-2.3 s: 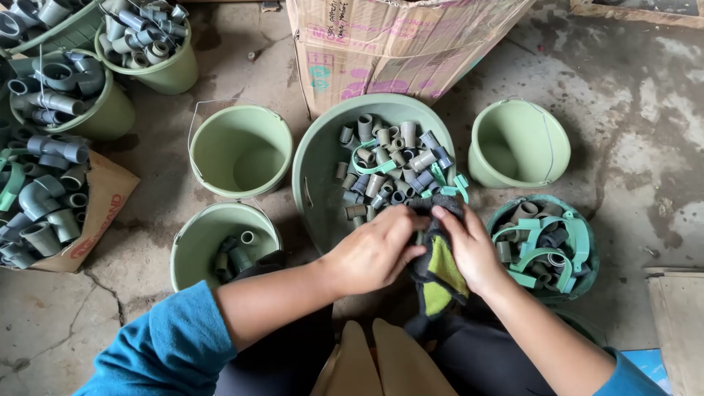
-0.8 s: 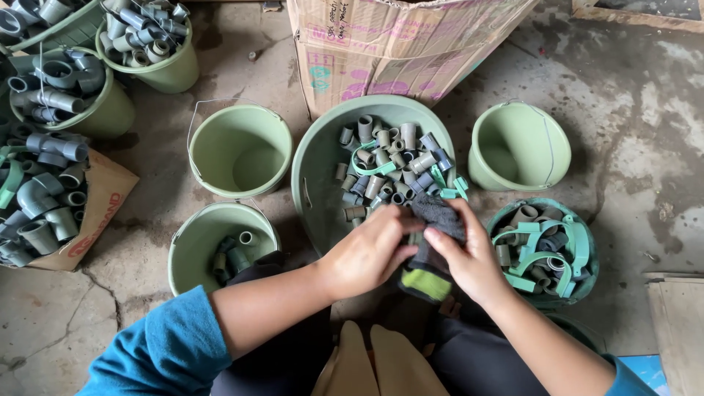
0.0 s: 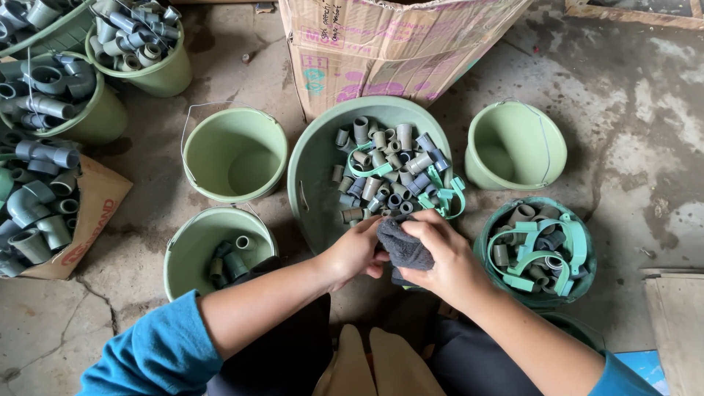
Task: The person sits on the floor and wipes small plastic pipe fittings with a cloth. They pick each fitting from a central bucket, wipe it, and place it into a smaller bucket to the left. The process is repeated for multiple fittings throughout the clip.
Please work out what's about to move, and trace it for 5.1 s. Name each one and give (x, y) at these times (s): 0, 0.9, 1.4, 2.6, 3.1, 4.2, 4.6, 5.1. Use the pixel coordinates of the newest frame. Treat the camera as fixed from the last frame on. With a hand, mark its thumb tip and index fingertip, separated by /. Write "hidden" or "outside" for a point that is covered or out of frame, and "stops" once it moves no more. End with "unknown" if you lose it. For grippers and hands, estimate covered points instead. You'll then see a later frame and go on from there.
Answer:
dark grey and lime green cloth: (405, 246) (452, 278) (448, 255) (422, 283) (433, 281) (446, 248) (428, 242) (434, 258)
small olive-grey pipe fitting: hidden (377, 205) (381, 217) (402, 245) (408, 241) (387, 214) (406, 244) (410, 261)
left hand: (390, 215)/(388, 221) (384, 210)/(392, 187) (388, 233)/(385, 196) (399, 245)/(394, 232) (404, 233)/(396, 225) (391, 219)/(387, 200) (425, 260)/(406, 233) (405, 257)/(400, 240)
right hand: (397, 262)/(402, 228) (436, 234)/(419, 236) (442, 237)/(447, 186) (422, 247)/(424, 239) (426, 242)/(424, 244) (476, 192)/(441, 201) (428, 244)/(430, 209) (403, 289)/(426, 242)

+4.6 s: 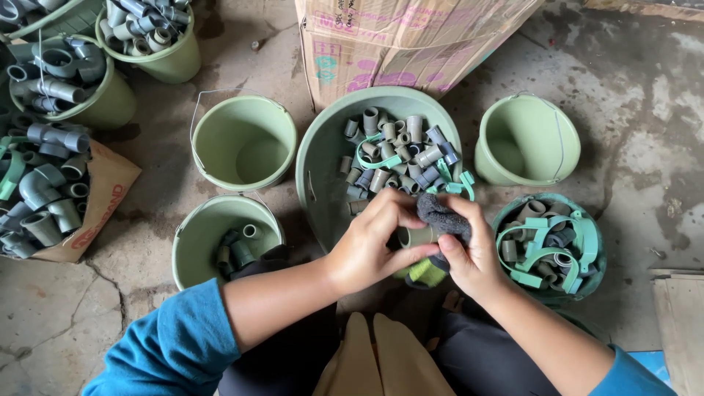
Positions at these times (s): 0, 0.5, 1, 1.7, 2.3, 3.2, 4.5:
dark grey and lime green cloth: (440, 233) (446, 249) (416, 255) (438, 252) (445, 242) (365, 228) (271, 232)
small olive-grey pipe fitting: (419, 234) (421, 251) (425, 240) (430, 226) (420, 208) (217, 240) (248, 244)
left hand: (438, 251)/(420, 223) (418, 247)/(412, 231) (414, 217)/(407, 252) (411, 239)/(413, 224) (420, 231)/(410, 212) (187, 260)/(178, 257) (234, 274)/(226, 274)
right hand: (441, 235)/(443, 200) (414, 280)/(439, 233) (410, 254)/(407, 258) (443, 211)/(434, 198) (428, 217)/(441, 199) (355, 196)/(347, 228) (235, 215)/(241, 204)

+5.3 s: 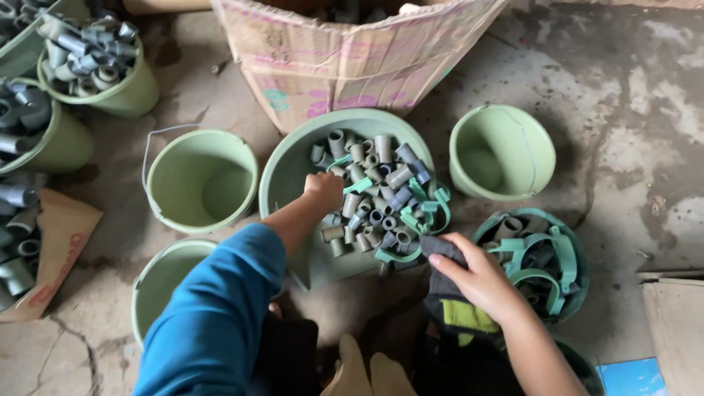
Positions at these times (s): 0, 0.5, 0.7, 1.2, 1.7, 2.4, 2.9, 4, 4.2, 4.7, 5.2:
dark grey and lime green cloth: (456, 295) (467, 282) (462, 282) (439, 292) (364, 315) (387, 273) (355, 296) outside (388, 364) (340, 294) (369, 312)
large grey pipe reducer: (337, 143) (337, 140) (339, 139) (334, 228) (348, 334) (349, 277) (326, 272) outside (339, 340) (325, 277) (352, 274)
left hand: (338, 194)/(334, 186) (334, 151)/(334, 145) (334, 149)/(337, 148) (331, 228)/(330, 218) (360, 336)/(358, 314) (323, 259)/(333, 262) (308, 238)/(321, 244) outside/(350, 365) (339, 345)/(350, 307) (336, 249)/(335, 293) (350, 276)/(345, 258)
right hand: (429, 263)/(429, 246) (447, 256)/(443, 246) (441, 258)/(440, 246) (436, 277)/(439, 254) (368, 285)/(357, 284) (409, 248)/(395, 234) (351, 307)/(342, 249) outside (358, 366)/(357, 340) (334, 297)/(307, 299) (396, 254)/(374, 259)

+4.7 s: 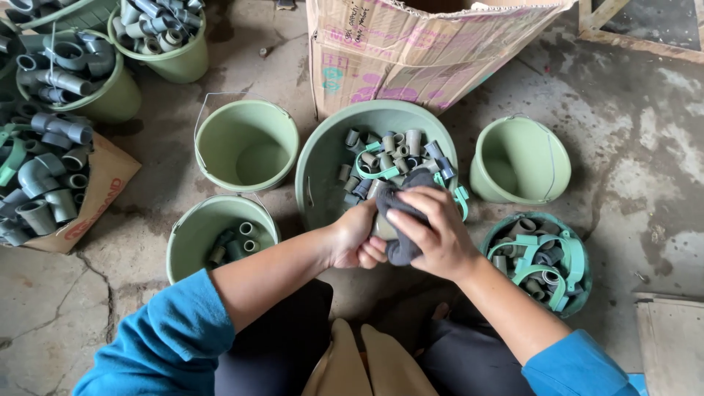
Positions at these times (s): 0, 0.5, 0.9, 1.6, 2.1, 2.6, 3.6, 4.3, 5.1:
dark grey and lime green cloth: (405, 218) (427, 237) (477, 274) (478, 253) (429, 253) (427, 241) (415, 250) (455, 242) (440, 248)
large grey pipe reducer: (382, 215) (416, 204) (428, 212) (442, 213) (410, 219) (410, 225) (407, 219) (418, 194) (413, 213)
left hand: (390, 196)/(386, 232) (412, 207)/(403, 199) (423, 234)/(418, 194) (434, 236)/(432, 193) (415, 236)/(427, 200) (400, 198)/(397, 202) (399, 203)/(401, 204) (411, 221)/(413, 187) (411, 235)/(410, 178)
right hand: (393, 227)/(384, 212) (459, 187)/(436, 194) (457, 198)/(437, 219) (493, 174)/(457, 197) (437, 191)/(419, 195) (424, 206)/(429, 204) (438, 199)/(417, 191) (495, 194)/(457, 181) (419, 231)/(444, 233)

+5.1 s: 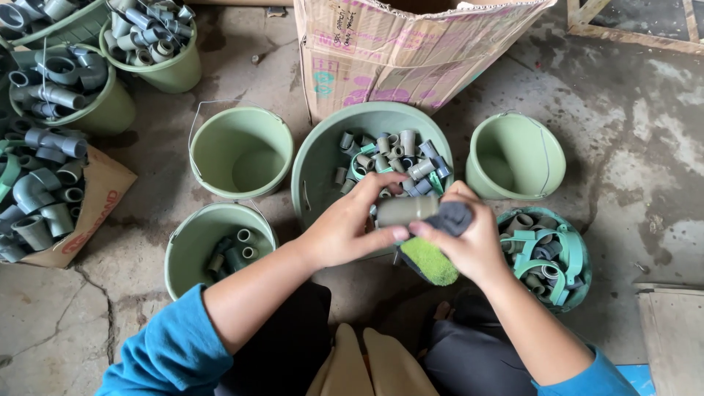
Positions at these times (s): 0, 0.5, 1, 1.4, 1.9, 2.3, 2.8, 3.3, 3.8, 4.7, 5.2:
dark grey and lime green cloth: (436, 244) (438, 243) (448, 251) (414, 238) (469, 289) (412, 242) (311, 224) (218, 261) (269, 259) (327, 205) (439, 210)
large grey pipe reducer: (407, 210) (408, 214) (383, 224) (388, 236) (415, 235) (392, 214) (268, 179) (207, 264) (254, 270) hidden hidden
left hand: (406, 231)/(403, 175) (404, 230)/(408, 194) (374, 188)/(369, 227) (384, 191)/(384, 226) (401, 253)/(411, 218) (395, 230)/(402, 191) (251, 171)/(258, 162) (214, 266)/(203, 249) (262, 280)/(253, 264) (301, 202)/(302, 189) (389, 211)/(381, 200)
right hand: (415, 228)/(439, 229) (414, 232)/(438, 230) (419, 254)/(431, 240) (411, 243)/(399, 201) (428, 239)/(415, 234) (438, 187)/(415, 163) (288, 164)/(300, 174) (190, 260)/(186, 240) (241, 252)/(253, 239) (298, 202)/(315, 175) (440, 191)/(452, 190)

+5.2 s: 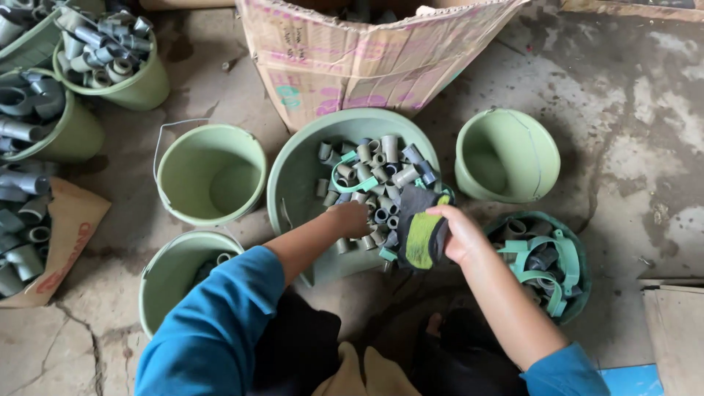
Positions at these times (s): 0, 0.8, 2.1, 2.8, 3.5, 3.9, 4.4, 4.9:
dark grey and lime green cloth: (421, 229) (404, 219) (412, 254) (402, 264) (406, 282) (374, 270) (384, 255) (401, 330)
short grey pipe fitting: (364, 153) (369, 142) (360, 307) (345, 343) (376, 302) (341, 279) (329, 304) (316, 386)
left hand: (372, 228)/(364, 215) (366, 158)/(368, 147) (393, 260)/(378, 226) (369, 263)/(389, 263) (396, 270)/(384, 255) (366, 219)/(366, 235) (375, 272)/(358, 246) (372, 330)/(363, 284)
right hand: (419, 211)/(435, 205) (409, 196)/(417, 203) (435, 213)/(418, 211) (458, 215)/(400, 184) (398, 217)/(406, 229) (374, 307)/(374, 219) (368, 266)/(380, 234) (369, 305)/(373, 296)

